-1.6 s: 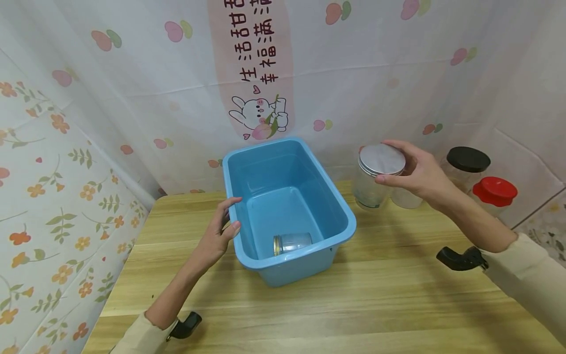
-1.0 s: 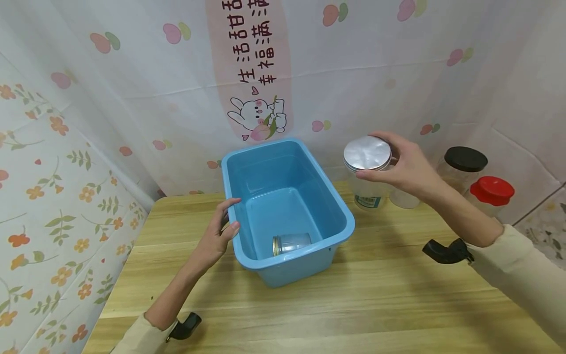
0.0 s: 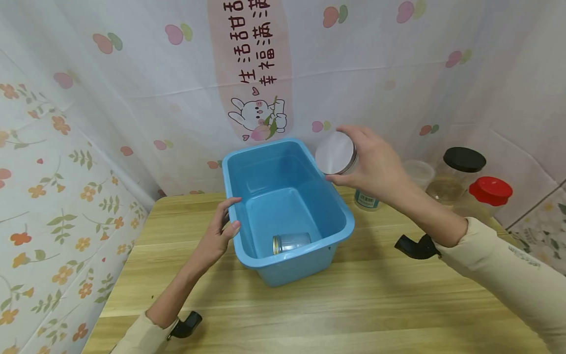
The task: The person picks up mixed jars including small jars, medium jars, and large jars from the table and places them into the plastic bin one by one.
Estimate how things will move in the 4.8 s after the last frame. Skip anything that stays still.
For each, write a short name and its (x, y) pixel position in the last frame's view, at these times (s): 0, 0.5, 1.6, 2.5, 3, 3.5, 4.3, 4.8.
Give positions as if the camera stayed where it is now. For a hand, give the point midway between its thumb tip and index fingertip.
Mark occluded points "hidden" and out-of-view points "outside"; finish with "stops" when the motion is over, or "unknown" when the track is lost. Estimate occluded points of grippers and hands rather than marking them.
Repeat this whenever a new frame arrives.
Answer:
clear jar with silver lid: (341, 159) (322, 163) (295, 178) (276, 196) stops
right hand: (337, 155) (317, 161) (289, 186) (278, 207) (290, 204) (306, 190) (340, 181) (357, 181)

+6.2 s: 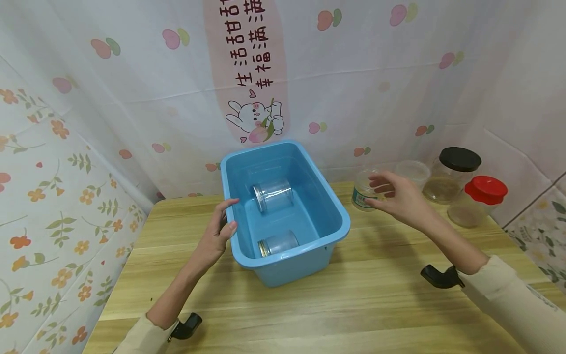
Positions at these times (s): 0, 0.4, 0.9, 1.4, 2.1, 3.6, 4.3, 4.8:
right hand: (372, 190) (380, 191) (386, 189) (384, 191) (380, 185) (378, 178) stops

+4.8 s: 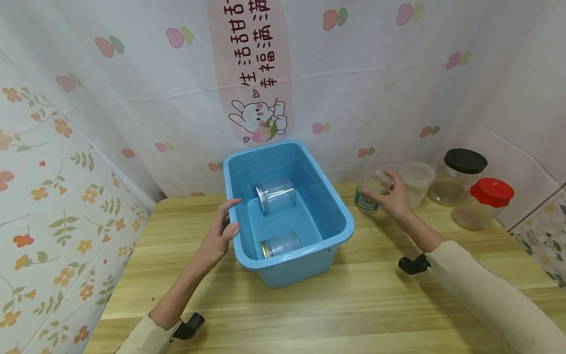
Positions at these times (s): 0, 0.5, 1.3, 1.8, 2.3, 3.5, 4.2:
clear jar with teal label: (371, 191) (370, 193) (368, 193) (369, 192) (370, 191) (367, 184) (365, 179)
right hand: (380, 180) (378, 180) (375, 181) (376, 180) (377, 180) (373, 173) (372, 167)

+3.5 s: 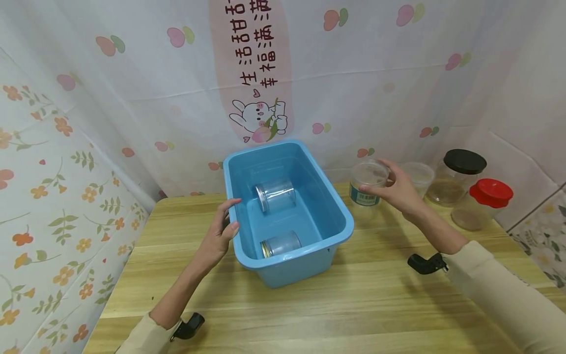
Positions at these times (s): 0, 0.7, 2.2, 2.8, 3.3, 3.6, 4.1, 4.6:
clear jar with teal label: (367, 184) (365, 179) (359, 174) (359, 166) (357, 163) (355, 161) (345, 158) (326, 157)
right hand: (373, 173) (372, 167) (366, 161) (366, 152) (363, 149) (359, 147) (346, 147) (325, 153)

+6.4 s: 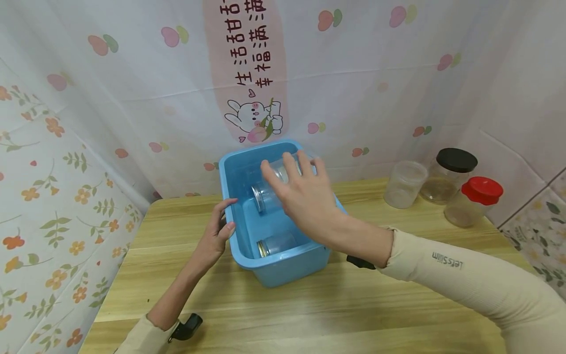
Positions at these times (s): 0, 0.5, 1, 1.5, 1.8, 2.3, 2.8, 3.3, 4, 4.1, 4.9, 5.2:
clear jar with teal label: (287, 179) (287, 193) (289, 219) stops

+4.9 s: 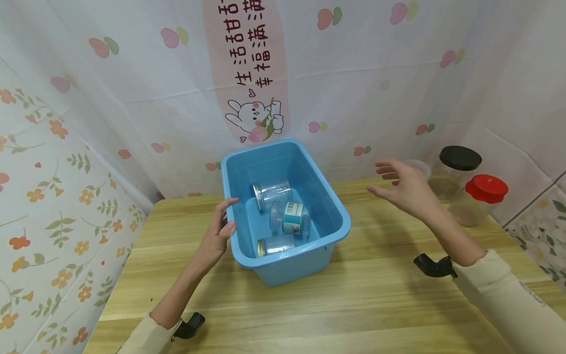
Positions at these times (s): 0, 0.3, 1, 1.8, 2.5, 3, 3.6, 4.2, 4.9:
right hand: (376, 177) (383, 175) (405, 174) (422, 175) (423, 175) (422, 176) (420, 176) (419, 173) (420, 169)

